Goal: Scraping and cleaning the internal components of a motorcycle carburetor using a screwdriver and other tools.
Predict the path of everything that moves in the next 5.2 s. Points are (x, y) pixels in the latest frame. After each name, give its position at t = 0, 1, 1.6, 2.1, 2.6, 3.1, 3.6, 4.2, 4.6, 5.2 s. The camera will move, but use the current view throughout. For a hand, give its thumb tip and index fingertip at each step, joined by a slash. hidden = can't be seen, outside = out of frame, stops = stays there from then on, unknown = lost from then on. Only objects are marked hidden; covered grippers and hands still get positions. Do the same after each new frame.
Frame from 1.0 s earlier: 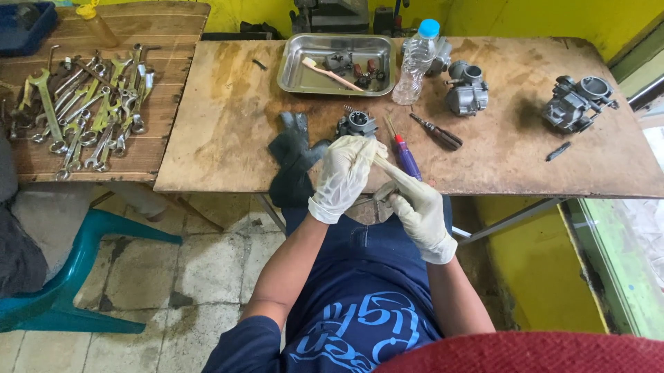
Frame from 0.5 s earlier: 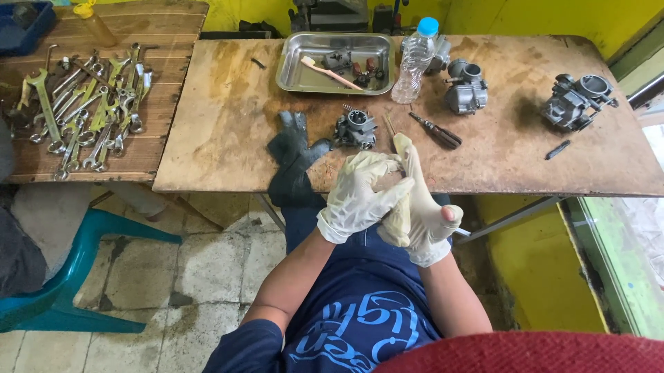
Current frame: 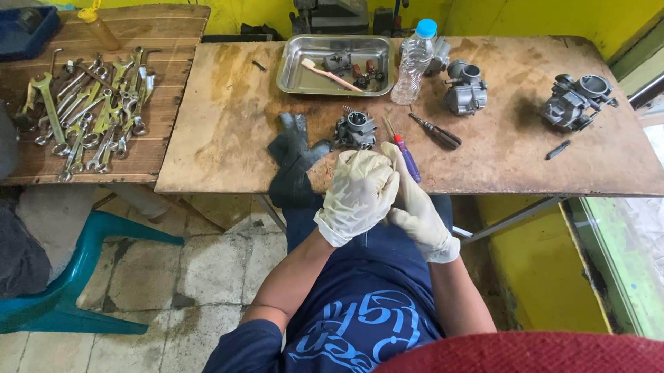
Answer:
screwdriver with purple and red handle: (403, 151) (403, 151) (403, 151) (403, 151) (403, 151) (403, 151) (403, 151) (403, 151) (403, 150) (412, 141)
left hand: (400, 165)/(397, 173) (407, 187)/(392, 167) (402, 178)/(392, 181) (397, 179)/(387, 191) (395, 184)/(382, 197) (402, 174)/(398, 181) (395, 195)/(388, 203) (388, 195)/(386, 203) (368, 159)/(356, 119) (360, 155)/(360, 103)
right hand: (395, 216)/(390, 145) (385, 203)/(404, 144) (380, 195)/(393, 142) (386, 195)/(394, 157) (393, 183)/(393, 156) (409, 236)/(390, 165) (423, 237)/(403, 161) (379, 215)/(382, 166) (396, 167)/(412, 140) (413, 155)/(417, 139)

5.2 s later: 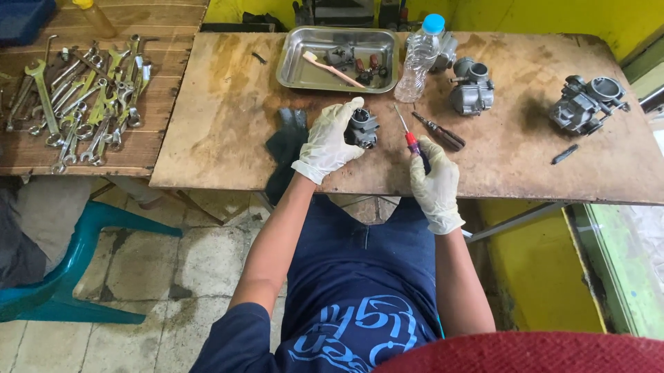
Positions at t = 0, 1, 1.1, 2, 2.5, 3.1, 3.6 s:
screwdriver with purple and red handle: (413, 143) (399, 163) stops
right hand: (414, 155)/(418, 139) (406, 175)/(407, 157) (407, 174)/(407, 158) (403, 174)/(401, 158) (410, 172)/(406, 157) (408, 168)/(405, 161) (403, 178)/(407, 157)

